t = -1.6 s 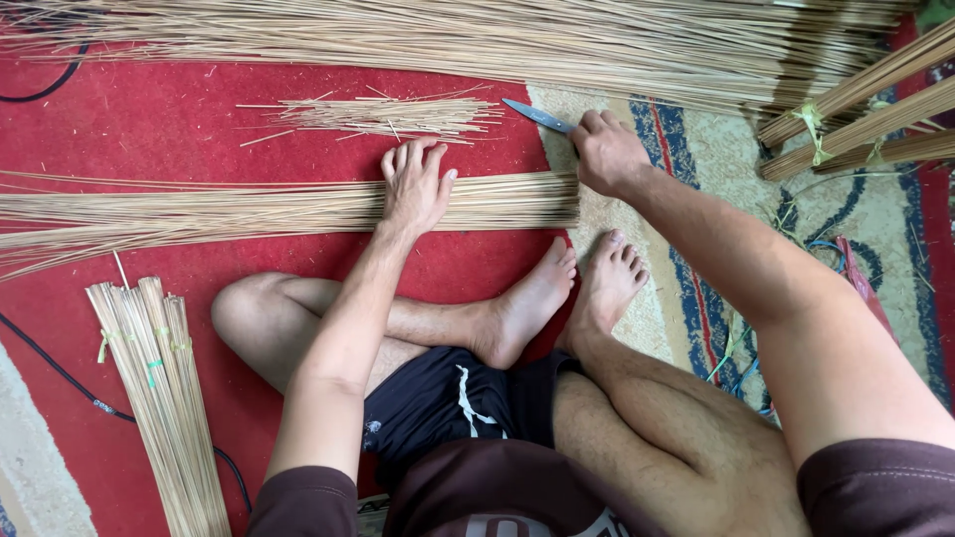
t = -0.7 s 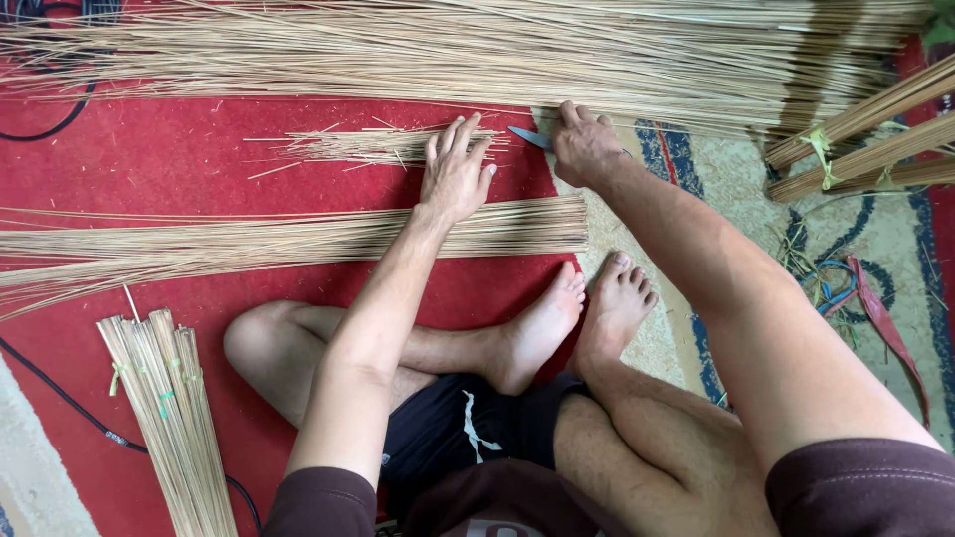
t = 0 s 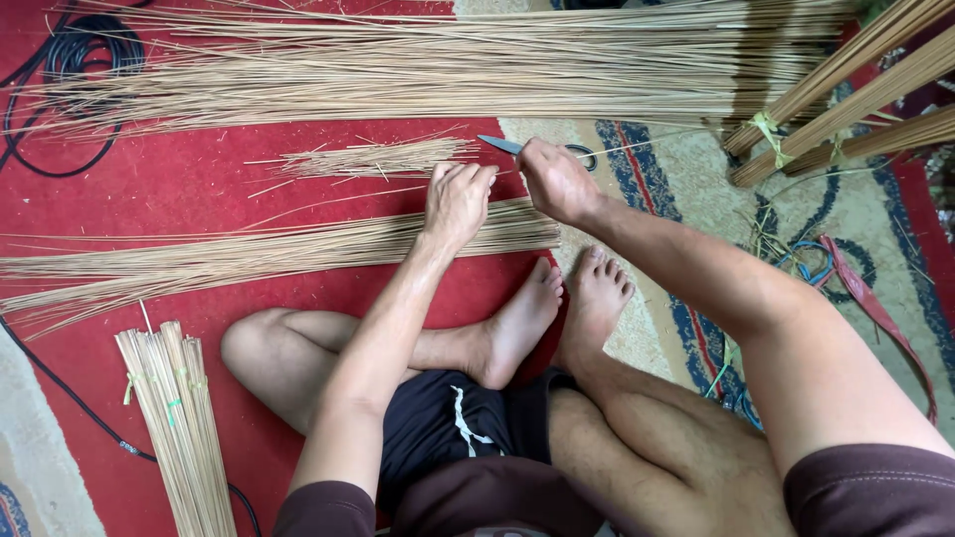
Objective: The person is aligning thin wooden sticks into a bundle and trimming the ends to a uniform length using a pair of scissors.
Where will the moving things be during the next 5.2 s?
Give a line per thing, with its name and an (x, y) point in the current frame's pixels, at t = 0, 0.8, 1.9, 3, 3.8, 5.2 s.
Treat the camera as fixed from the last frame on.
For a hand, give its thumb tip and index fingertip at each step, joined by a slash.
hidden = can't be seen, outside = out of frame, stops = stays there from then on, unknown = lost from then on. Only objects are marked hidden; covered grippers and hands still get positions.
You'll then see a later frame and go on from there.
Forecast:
single long thin stick: (410, 188) (372, 204) hidden hidden hidden hidden
left hand: (491, 183)/(494, 170) (466, 199)/(470, 192) (430, 207)/(435, 205) (425, 227)/(427, 226) (423, 222)/(418, 223) (446, 209)/(453, 208)
right hand: (526, 168)/(522, 169) (528, 190)/(528, 189) (564, 200)/(560, 192) (554, 214)/(557, 209) (558, 203)/(561, 196) (570, 148)/(591, 125)

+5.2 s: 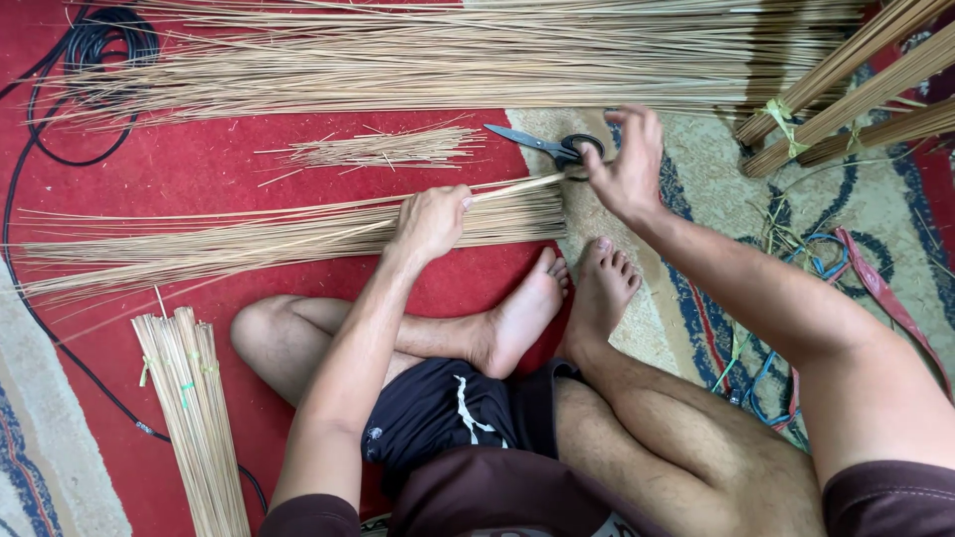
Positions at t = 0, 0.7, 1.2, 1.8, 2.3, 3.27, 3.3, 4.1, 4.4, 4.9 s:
scissors with black handles: (545, 146) (545, 146) (545, 146) (545, 146) (545, 146) (545, 146) (545, 146) (545, 146) (545, 146) (572, 142)
pair of long thin sticks: (321, 237) (476, 216) (509, 221) (625, 229) (515, 234) (507, 235) (507, 235) (563, 223) (567, 222) (570, 262)
left hand: (455, 209)/(463, 208) (457, 219)/(458, 219) (464, 226)/(466, 225) (466, 221)/(470, 218) (496, 224)/(496, 224) (474, 227)/(472, 231) (475, 226)/(472, 230) (382, 174)/(385, 156) (383, 181)/(386, 169) (407, 193)/(395, 175)
right hand: (581, 150)/(602, 127) (561, 214)/(561, 211) (558, 219)/(561, 218) (559, 224)/(565, 224) (530, 233)/(536, 239) (526, 238)/(522, 251) (525, 238)/(521, 250) (545, 214)/(543, 221) (559, 192)/(558, 196) (606, 165)/(619, 144)

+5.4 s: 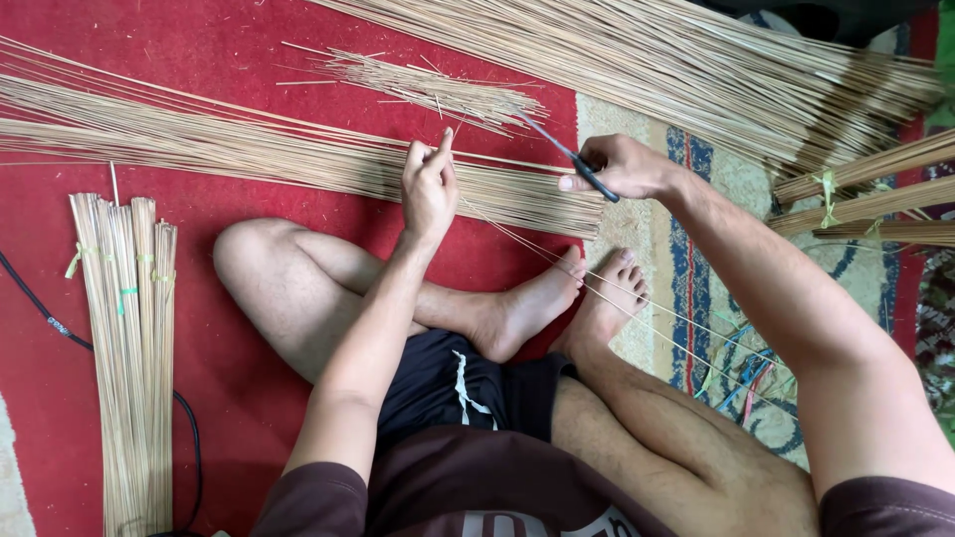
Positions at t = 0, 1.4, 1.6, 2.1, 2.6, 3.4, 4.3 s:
scissors with black handles: (573, 157) (529, 143) (577, 128) (604, 126) stops
pair of long thin sticks: (588, 277) (583, 283) (583, 282) (590, 229) (540, 177) (527, 178) (527, 196)
left hand: (449, 159)/(455, 131) (448, 176)/(451, 151) (444, 166)/(446, 152) (433, 117)/(431, 106) (377, 100)/(331, 106) (437, 159)/(440, 157) (501, 193)/(501, 189)
right hand: (566, 186)/(588, 177) (529, 175)/(556, 169) (594, 161)/(605, 148) (556, 173)/(553, 187) (553, 188)/(548, 202) (566, 199)/(567, 210) (551, 201)/(556, 208)

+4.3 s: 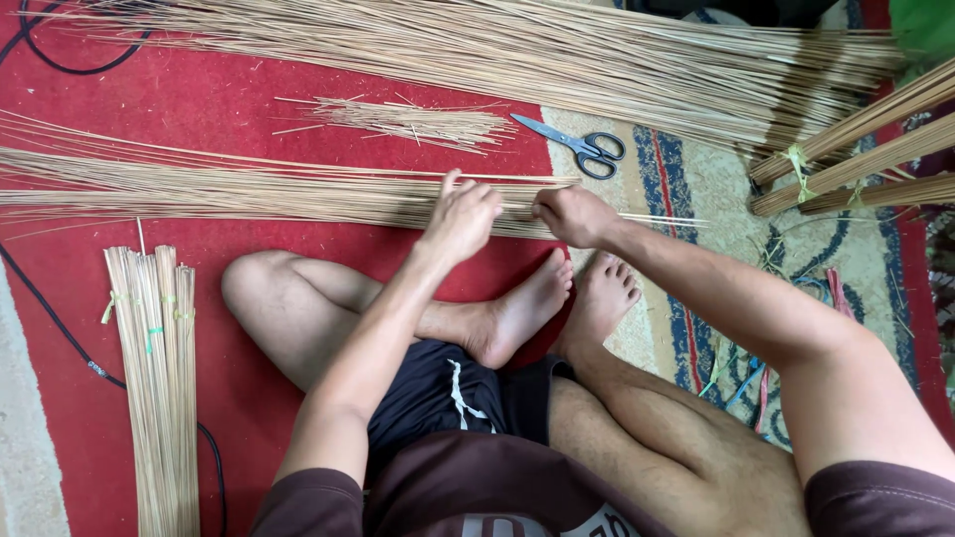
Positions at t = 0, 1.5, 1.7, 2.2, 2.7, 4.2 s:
left hand: (490, 208)/(490, 205) (476, 196)/(480, 202) (478, 192)/(482, 197) (485, 201)/(489, 206) (491, 217)/(489, 204) (437, 188)/(433, 166)
right hand: (537, 211)/(544, 218) (580, 195)/(577, 190) (581, 186)/(577, 181) (592, 200)/(593, 200) (589, 224)/(590, 222) (597, 203)/(589, 176)

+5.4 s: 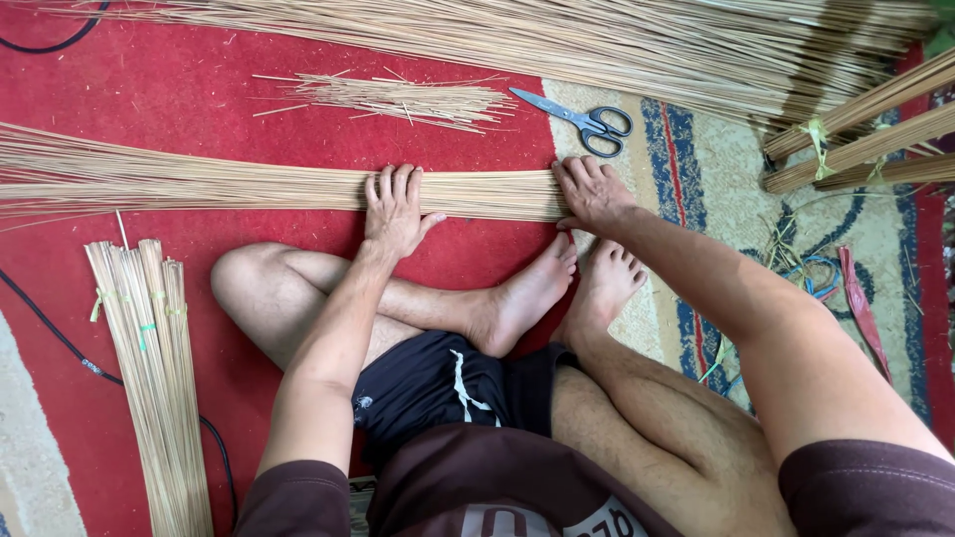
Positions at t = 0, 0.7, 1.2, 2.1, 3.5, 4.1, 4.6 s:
single long thin stick: hidden hidden hidden (337, 55) (304, 136) (310, 151) hidden
left hand: (443, 216)/(418, 169) (451, 210)/(422, 161) (492, 151)/(473, 119) (508, 136)/(509, 112) (479, 153)/(475, 151) (466, 159)/(459, 157) (465, 168)/(462, 169)
right hand: (562, 231)/(557, 163) (545, 214)/(559, 160) (568, 120)/(591, 80) (594, 77)/(602, 90) (583, 163)/(588, 159) (602, 158)/(603, 152) (585, 172)/(586, 165)

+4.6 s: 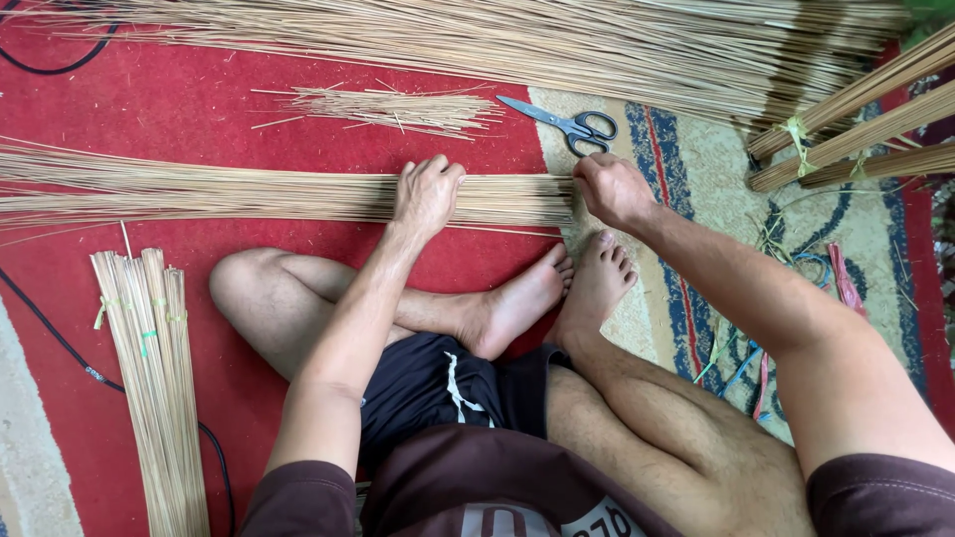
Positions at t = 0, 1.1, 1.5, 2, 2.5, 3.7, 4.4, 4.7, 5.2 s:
right hand: (577, 184)/(578, 176) (565, 197)/(571, 192) stops

